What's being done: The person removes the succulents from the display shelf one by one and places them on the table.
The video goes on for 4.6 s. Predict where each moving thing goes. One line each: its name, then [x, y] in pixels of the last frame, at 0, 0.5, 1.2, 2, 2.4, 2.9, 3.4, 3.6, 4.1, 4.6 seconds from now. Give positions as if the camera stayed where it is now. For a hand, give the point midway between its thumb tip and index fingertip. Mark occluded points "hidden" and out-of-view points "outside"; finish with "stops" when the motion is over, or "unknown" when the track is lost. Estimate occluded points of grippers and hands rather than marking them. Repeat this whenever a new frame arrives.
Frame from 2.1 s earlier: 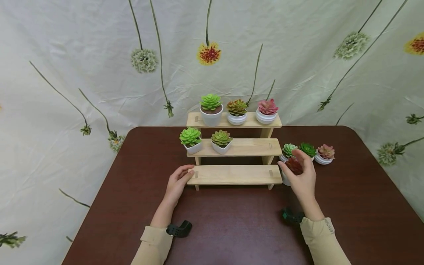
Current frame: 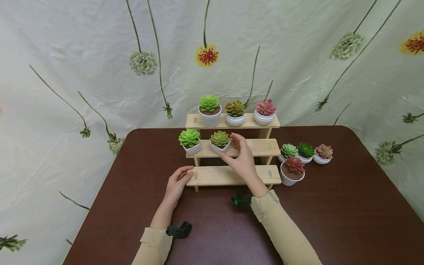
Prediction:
olive-green succulent in angular white pot: [221, 143] [222, 143] [239, 147] [261, 153] [277, 153] [296, 156] [307, 158] [312, 158] [321, 160] [321, 166]
right hand: [217, 143] [217, 143] [234, 149] [256, 155] [273, 156] [291, 159] [303, 161] [307, 161] [316, 163] [315, 169]

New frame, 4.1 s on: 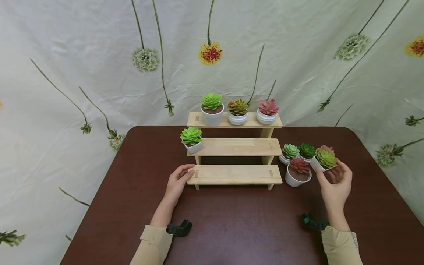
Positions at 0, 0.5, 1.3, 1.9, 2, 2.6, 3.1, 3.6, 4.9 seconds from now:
olive-green succulent in angular white pot: [323, 161] [323, 167] [319, 173] stops
right hand: [318, 163] [316, 170] [310, 173] [314, 171] [316, 170] [302, 157] [278, 151] [254, 147] [216, 146]

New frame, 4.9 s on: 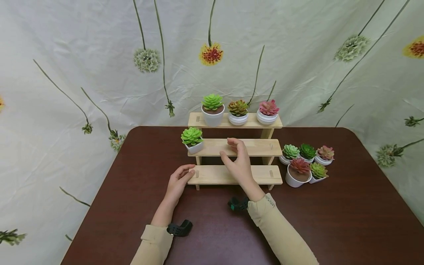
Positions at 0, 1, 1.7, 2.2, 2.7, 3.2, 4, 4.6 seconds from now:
bright green succulent in angular white pot: [192, 140] [192, 140] [192, 140] [194, 139] [201, 138] [214, 140] [239, 144] [261, 145]
right hand: [216, 146] [193, 145] [187, 143] [188, 141] [195, 141] [208, 142] [233, 148] [254, 149]

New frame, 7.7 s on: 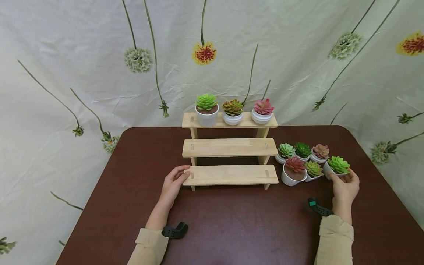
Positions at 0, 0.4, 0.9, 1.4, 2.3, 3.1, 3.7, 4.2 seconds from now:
right hand: [330, 170] [328, 172] [331, 171] [333, 166] [321, 153] [298, 136] [281, 124] [266, 116]

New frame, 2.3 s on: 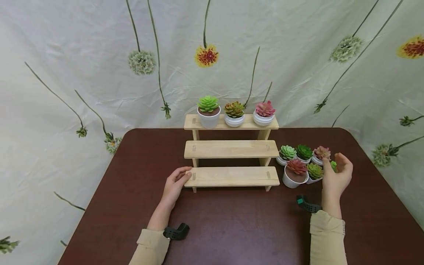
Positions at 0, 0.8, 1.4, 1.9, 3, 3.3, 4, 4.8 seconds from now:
pink succulent in round ribbed white pot: [264, 113] [264, 113] [264, 113] [264, 113] [264, 114] [267, 116] [276, 127] [284, 145]
right hand: [322, 155] [299, 138] [282, 126] [267, 118] [256, 115] [259, 117] [267, 126] [276, 145]

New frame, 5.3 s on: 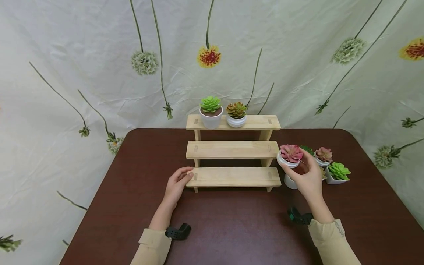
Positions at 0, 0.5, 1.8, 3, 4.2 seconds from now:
pink succulent in round ribbed white pot: [290, 157] [293, 169] [301, 193] [300, 196] [299, 196]
right hand: [281, 156] [286, 168] [291, 193] [291, 196] [293, 179]

